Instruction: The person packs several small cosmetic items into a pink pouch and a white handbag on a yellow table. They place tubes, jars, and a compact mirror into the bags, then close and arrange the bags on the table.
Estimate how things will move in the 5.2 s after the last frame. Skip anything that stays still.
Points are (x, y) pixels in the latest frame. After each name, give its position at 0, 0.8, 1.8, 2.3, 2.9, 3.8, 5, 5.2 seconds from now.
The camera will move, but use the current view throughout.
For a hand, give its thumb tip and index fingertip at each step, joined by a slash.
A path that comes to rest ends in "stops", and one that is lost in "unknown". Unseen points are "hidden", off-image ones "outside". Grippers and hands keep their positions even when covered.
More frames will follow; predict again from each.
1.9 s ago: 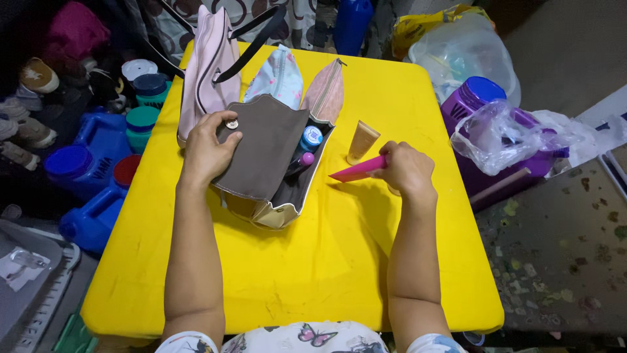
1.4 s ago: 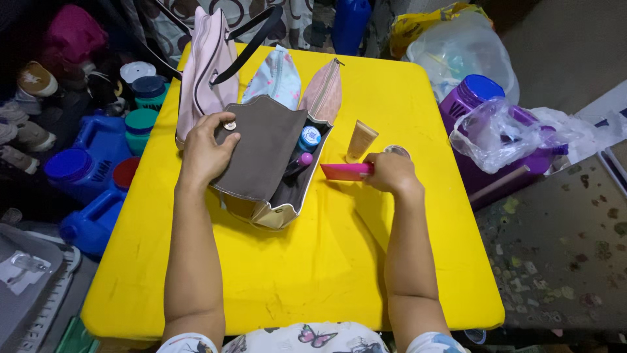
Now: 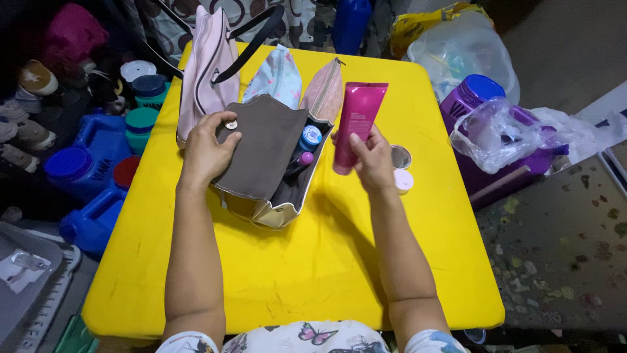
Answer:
magenta cosmetic tube: (357, 126) (305, 162) (292, 178) (278, 187) stops
beige cosmetic tube: (359, 141) (359, 141) (359, 141) (359, 141) (358, 144) (357, 131) (293, 176) (293, 179)
right hand: (351, 135)/(349, 122) (308, 153)/(321, 133) (310, 160)/(309, 155) (391, 133)/(391, 118) (366, 140)/(372, 132) (383, 122)/(380, 115) (308, 157)/(304, 152) (308, 162)/(306, 157)

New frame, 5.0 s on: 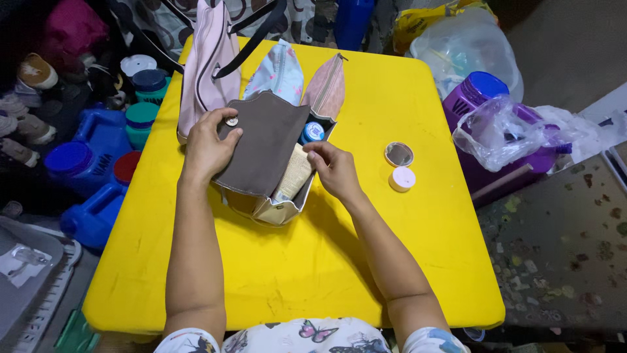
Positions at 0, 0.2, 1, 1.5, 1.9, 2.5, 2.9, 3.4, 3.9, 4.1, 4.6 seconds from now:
small pale pink jar: (402, 178) (402, 178) (402, 178) (402, 178) (402, 178) (380, 173) (351, 155) (331, 147) (322, 152) (317, 154) (296, 171)
right hand: (310, 153)/(305, 148) (309, 159)/(308, 153) (305, 162)/(305, 155) (363, 146)/(365, 139) (400, 172)/(412, 149) (381, 179)/(384, 164) (351, 168)/(357, 140) (329, 167)/(336, 132) (317, 166)/(327, 140) (314, 172)/(321, 145) (289, 188)/(298, 159)

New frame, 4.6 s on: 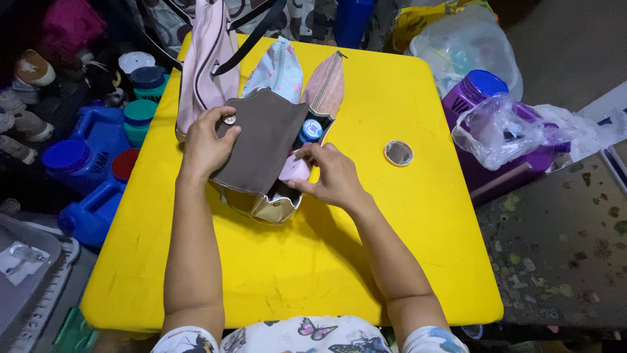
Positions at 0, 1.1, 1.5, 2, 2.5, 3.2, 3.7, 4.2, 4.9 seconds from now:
small pale pink jar: (296, 170) (287, 189) stops
round compact mirror: (398, 153) (398, 153) (397, 152) (395, 152) (377, 150) (354, 153) (354, 135) (345, 131) (343, 138)
right hand: (289, 186)/(298, 157) (298, 179)/(297, 173) (378, 140)/(381, 131) (384, 166)/(409, 146) (371, 164)/(384, 153) (368, 155)/(369, 141) (368, 128)/(365, 127) (362, 129)/(365, 128) (353, 144)/(354, 124)

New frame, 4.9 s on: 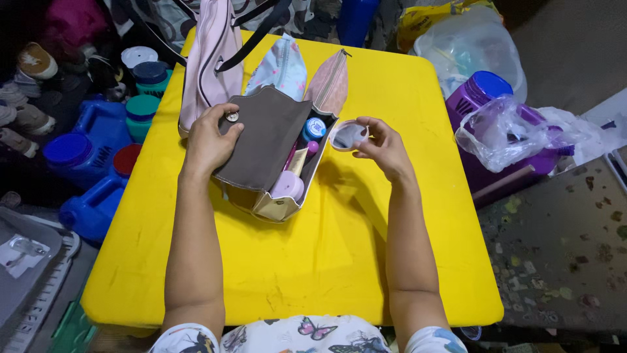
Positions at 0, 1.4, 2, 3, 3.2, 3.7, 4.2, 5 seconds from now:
round compact mirror: (348, 136) (306, 145) (301, 157) (297, 156) (299, 157) (304, 164) (306, 162) (311, 159)
left hand: (241, 126)/(234, 108) (241, 126)/(235, 108) (241, 127)/(236, 108) (242, 127)/(236, 109) (244, 126)/(238, 106) (249, 125)/(239, 91) (252, 127)/(245, 98) (253, 127)/(245, 98)
right hand: (357, 143)/(358, 123) (318, 154)/(315, 137) (316, 155)/(311, 147) (306, 162)/(305, 150) (310, 159)/(311, 145) (319, 164)/(307, 153) (319, 161)/(312, 151) (324, 148)/(322, 136)

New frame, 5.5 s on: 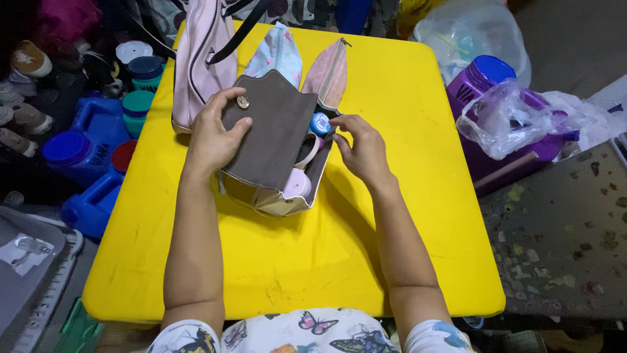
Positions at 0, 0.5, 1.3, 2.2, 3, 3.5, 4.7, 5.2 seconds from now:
white handbag with gray-lined flap: (279, 149) (281, 148) (294, 153) (322, 139) (320, 138) (320, 142) (335, 121) (326, 114)
left hand: (248, 122)/(241, 91) (251, 128)/(240, 78) (256, 120)/(251, 85) (297, 132)/(263, 87) (291, 177)/(273, 120) (284, 147)/(283, 129) (254, 107)/(279, 101) (307, 131)/(284, 107)
right hand: (334, 138)/(332, 124) (344, 138)/(339, 127) (344, 154)/(346, 143) (362, 134)/(367, 128) (369, 123)/(368, 103) (368, 131)/(353, 111) (396, 113)/(401, 102) (375, 112)/(384, 107)

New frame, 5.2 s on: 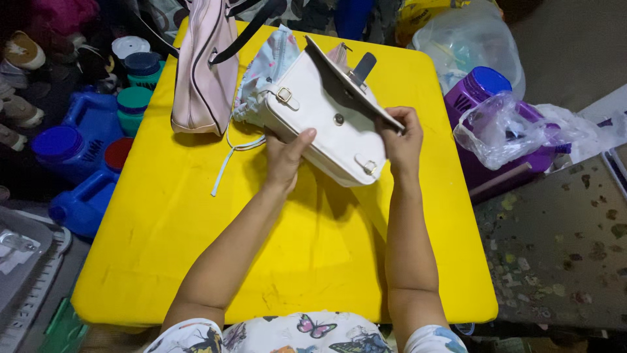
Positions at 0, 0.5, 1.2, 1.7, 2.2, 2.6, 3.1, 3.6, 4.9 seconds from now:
white handbag with gray-lined flap: (329, 118) (330, 127) (320, 135) (314, 134) (314, 134) (308, 135) (310, 126) (321, 110) (322, 125)
left hand: (311, 134)/(287, 109) (316, 137)/(291, 110) (303, 126)/(285, 105) (299, 124)/(287, 106) (299, 120)/(287, 111) (288, 120)/(277, 110) (291, 121)/(274, 111) (288, 133)/(279, 107) (293, 142)/(294, 119)
right hand: (378, 117)/(387, 113) (374, 125)/(383, 103) (355, 137)/(350, 124) (349, 141)/(345, 128) (346, 142)/(342, 131) (339, 149)/(329, 138) (341, 144)/(344, 132) (362, 139)/(390, 100) (344, 137)/(346, 124)

